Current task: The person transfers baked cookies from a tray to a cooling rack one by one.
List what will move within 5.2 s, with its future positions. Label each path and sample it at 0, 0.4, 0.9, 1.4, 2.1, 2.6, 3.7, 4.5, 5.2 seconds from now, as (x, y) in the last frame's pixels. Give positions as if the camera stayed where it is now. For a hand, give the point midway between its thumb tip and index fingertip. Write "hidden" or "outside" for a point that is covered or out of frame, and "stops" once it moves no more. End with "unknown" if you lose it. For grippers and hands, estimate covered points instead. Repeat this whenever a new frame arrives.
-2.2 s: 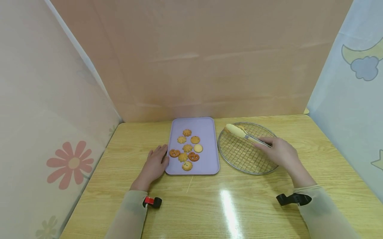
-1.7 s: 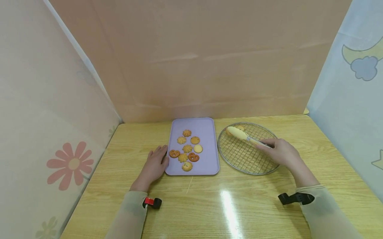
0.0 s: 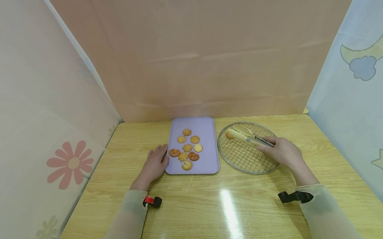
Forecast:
metal tongs with yellow tips: (251, 138) (251, 139) (251, 139) (251, 138) (251, 137) (249, 133) (218, 132) (210, 132) (207, 133)
right hand: (265, 143) (265, 145) (265, 145) (265, 144) (265, 144) (263, 140) (230, 137) (220, 135) (217, 135)

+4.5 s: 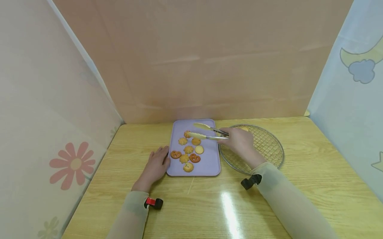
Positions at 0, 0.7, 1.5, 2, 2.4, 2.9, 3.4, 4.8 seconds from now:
metal tongs with yellow tips: (211, 133) (208, 135) (206, 135) (206, 134) (206, 134) (207, 133) (209, 132) (225, 132)
golden-brown swirl cookie: (187, 134) (187, 134) (187, 134) (189, 132) (189, 132) (190, 131) (192, 128) (207, 126)
right hand: (221, 137) (218, 137) (216, 137) (215, 137) (215, 137) (216, 136) (219, 135) (238, 138)

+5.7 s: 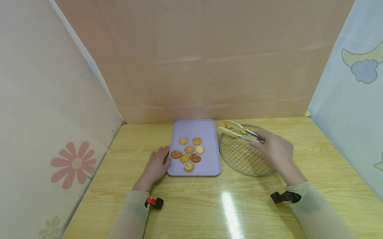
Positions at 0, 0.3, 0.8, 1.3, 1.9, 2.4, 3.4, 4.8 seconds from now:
metal tongs with yellow tips: (241, 132) (250, 133) (260, 134) (268, 135) (278, 137) (279, 139) (279, 141) (258, 134)
golden-brown swirl cookie: (223, 126) (230, 126) (240, 127) (249, 127) (257, 129) (259, 131) stops
right hand: (256, 138) (264, 138) (275, 142) (284, 143) (293, 146) (295, 148) (294, 148) (273, 143)

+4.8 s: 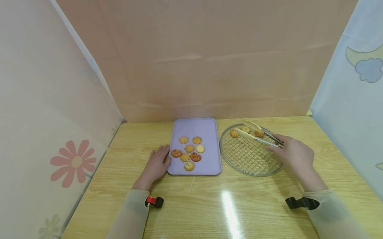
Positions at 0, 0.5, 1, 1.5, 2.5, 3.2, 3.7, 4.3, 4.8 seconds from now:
metal tongs with yellow tips: (259, 133) (249, 133) (238, 132) (225, 132) (210, 136) (204, 138) (201, 138) stops
right hand: (274, 142) (262, 140) (251, 139) (237, 138) (221, 140) (215, 142) (212, 143) stops

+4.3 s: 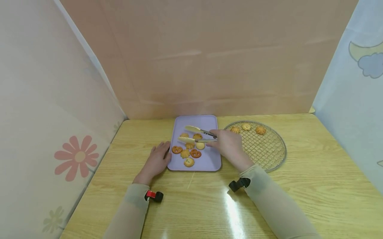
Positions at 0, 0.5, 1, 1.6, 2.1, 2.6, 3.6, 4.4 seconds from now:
metal tongs with yellow tips: (199, 136) (199, 135) (200, 135) (201, 135) (201, 134) (200, 132) (203, 129) (216, 127)
pale flower-shaped cookie: (184, 136) (184, 136) (185, 135) (186, 133) (186, 133) (186, 129) (188, 126) (198, 123)
right hand: (210, 139) (209, 140) (210, 139) (211, 139) (211, 138) (212, 135) (215, 131) (228, 131)

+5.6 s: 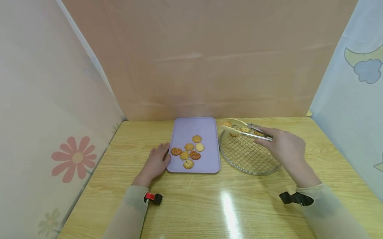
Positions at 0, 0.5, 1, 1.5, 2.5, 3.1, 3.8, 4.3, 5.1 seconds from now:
metal tongs with yellow tips: (246, 129) (259, 132) (272, 135) (282, 139) (292, 145) (292, 147) (291, 147) (291, 147) (291, 144)
pale flower-shaped cookie: (227, 125) (239, 126) (251, 128) (260, 131) (270, 136) stops
right hand: (262, 136) (275, 139) (288, 143) (300, 147) (312, 154) stops

